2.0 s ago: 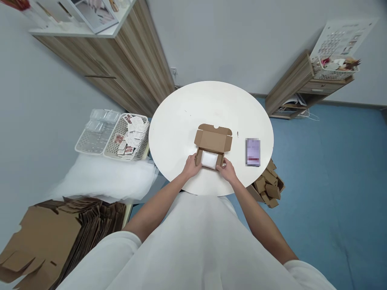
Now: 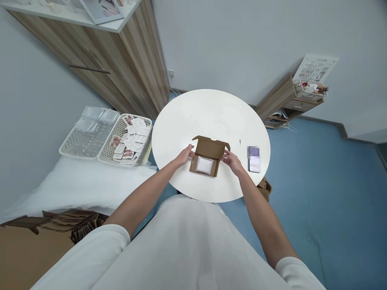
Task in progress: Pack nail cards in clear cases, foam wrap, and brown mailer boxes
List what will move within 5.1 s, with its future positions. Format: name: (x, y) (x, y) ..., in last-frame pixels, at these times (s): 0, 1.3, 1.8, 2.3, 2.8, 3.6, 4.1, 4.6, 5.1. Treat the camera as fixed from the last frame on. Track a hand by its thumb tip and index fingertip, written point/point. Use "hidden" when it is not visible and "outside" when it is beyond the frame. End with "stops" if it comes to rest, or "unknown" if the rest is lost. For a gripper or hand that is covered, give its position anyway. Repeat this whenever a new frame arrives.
brown cardboard mailer box: (208, 157) (204, 168) (204, 168) (203, 168) (204, 167) (205, 168) (205, 168) stops
left hand: (190, 145)/(195, 149) (193, 169)/(188, 161) (191, 169)/(191, 163) (190, 180)/(192, 166) (193, 171)/(192, 159) (192, 166)/(193, 157) (193, 167)/(194, 166) unknown
right hand: (227, 157)/(222, 150) (216, 174)/(220, 174) (216, 175)/(219, 171) (214, 184)/(216, 176) (220, 177)/(220, 168) (222, 170)/(219, 167) (222, 170)/(219, 168) stops

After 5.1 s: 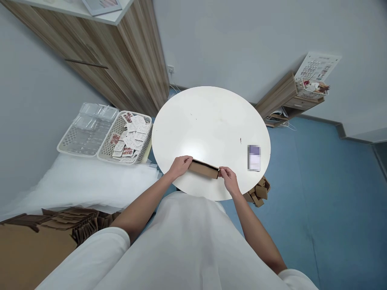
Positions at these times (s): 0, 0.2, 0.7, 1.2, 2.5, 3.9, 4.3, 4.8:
brown cardboard mailer box: (204, 169) (204, 169) (204, 170) (204, 169) (210, 173) (262, 178) (262, 178) hidden
left hand: (191, 160)/(193, 164) (191, 160)/(193, 160) (190, 168)/(193, 162) (192, 167)/(192, 162) (207, 177)/(202, 166) (272, 202)/(268, 192) (252, 199)/(249, 191) (222, 188)/(220, 182)
right hand: (223, 169)/(219, 169) (222, 170)/(219, 168) (219, 174)/(218, 168) (218, 174)/(218, 167) (223, 177)/(226, 171) (280, 214)/(284, 212) (265, 204)/(269, 197) (248, 171)/(252, 165)

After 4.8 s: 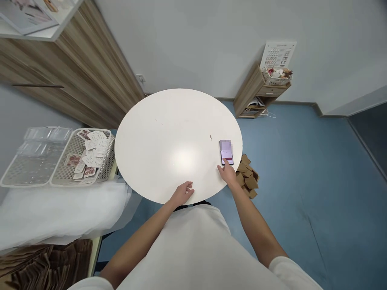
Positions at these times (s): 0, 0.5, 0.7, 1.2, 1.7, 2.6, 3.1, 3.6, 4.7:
white card of purple press-on nails: hidden hidden hidden hidden hidden hidden (95, 154) (92, 160) (139, 168)
left hand: (193, 190)/(193, 184) (186, 182)/(185, 177) (173, 179)/(172, 174) (109, 183)/(109, 178) (90, 164)/(89, 161) (88, 156)/(93, 154) (86, 158)/(92, 156) (81, 163)/(89, 160) (131, 166)/(136, 167)
right hand: (219, 167)/(224, 160) (213, 158)/(216, 153) (194, 159)/(195, 154) (129, 169)/(129, 162) (97, 167)/(98, 154) (99, 159)/(97, 153) (98, 159)/(103, 153) (92, 165)/(98, 155) (146, 166)/(147, 165)

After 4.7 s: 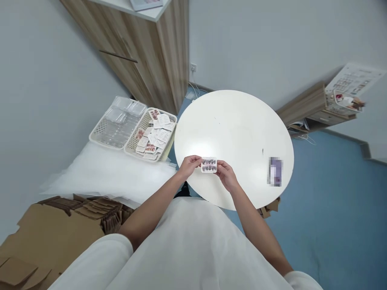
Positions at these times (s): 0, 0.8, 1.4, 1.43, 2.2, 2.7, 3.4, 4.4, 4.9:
white card of purple press-on nails: (209, 165) (239, 186) (236, 184) (236, 184) (199, 164) (197, 157) (198, 153) (186, 145) (185, 146)
left hand: (203, 160)/(204, 162) (233, 181)/(232, 181) (231, 182)/(230, 179) (231, 182)/(230, 180) (193, 167)/(193, 163) (193, 162)/(192, 155) (196, 168)/(195, 160) (185, 158)/(183, 151) (184, 160)/(182, 153)
right hand: (219, 166)/(216, 164) (250, 188)/(246, 179) (246, 186)/(244, 184) (246, 187)/(244, 184) (202, 174)/(205, 158) (199, 164)/(201, 152) (200, 170)/(199, 159) (188, 160)/(188, 150) (190, 163)/(191, 152)

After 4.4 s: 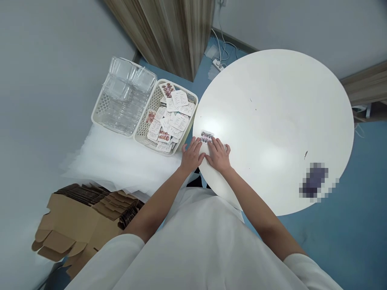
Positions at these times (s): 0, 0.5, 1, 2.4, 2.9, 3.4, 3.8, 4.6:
clear hinged plastic case: hidden hidden hidden (142, 84) (140, 87) (129, 114) (124, 146) (225, 208)
left hand: (204, 153)/(203, 143) (203, 156)/(202, 146) (191, 183)/(191, 173) (128, 106)/(137, 103) (120, 86)/(135, 84) (128, 118)/(123, 114) (116, 149)/(108, 137) (220, 201)/(219, 184)
right hand: (207, 155)/(209, 143) (211, 160)/(212, 147) (215, 172)/(209, 166) (158, 101)/(153, 87) (152, 94)/(150, 85) (134, 119)/(133, 108) (130, 144)/(131, 131) (231, 221)/(232, 206)

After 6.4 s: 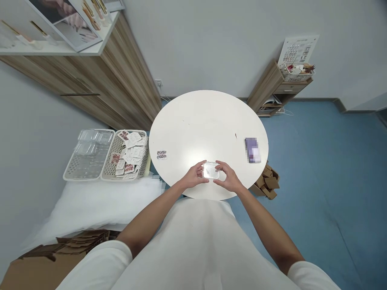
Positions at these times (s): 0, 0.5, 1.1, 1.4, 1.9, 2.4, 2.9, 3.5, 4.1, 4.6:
clear hinged plastic case: (210, 170) (213, 173) (210, 172) (213, 168) (212, 165) (210, 166) (209, 168) (210, 168) (211, 162) (211, 162)
left hand: (209, 182)/(208, 161) (212, 183)/(210, 166) (214, 180)/(211, 169) (212, 179)/(209, 163) (205, 176)/(204, 172) (206, 178)/(204, 174) (206, 180)/(203, 174) (209, 183)/(204, 174) (211, 176)/(208, 170) (209, 178)/(204, 170)
right hand: (216, 182)/(216, 169) (217, 182)/(218, 172) (217, 180)/(218, 174) (219, 173)/(219, 167) (218, 160)/(217, 163) (216, 176)/(217, 168) (214, 179)/(213, 175) (215, 183)/(216, 174) (216, 177)/(217, 168) (218, 177)/(219, 168)

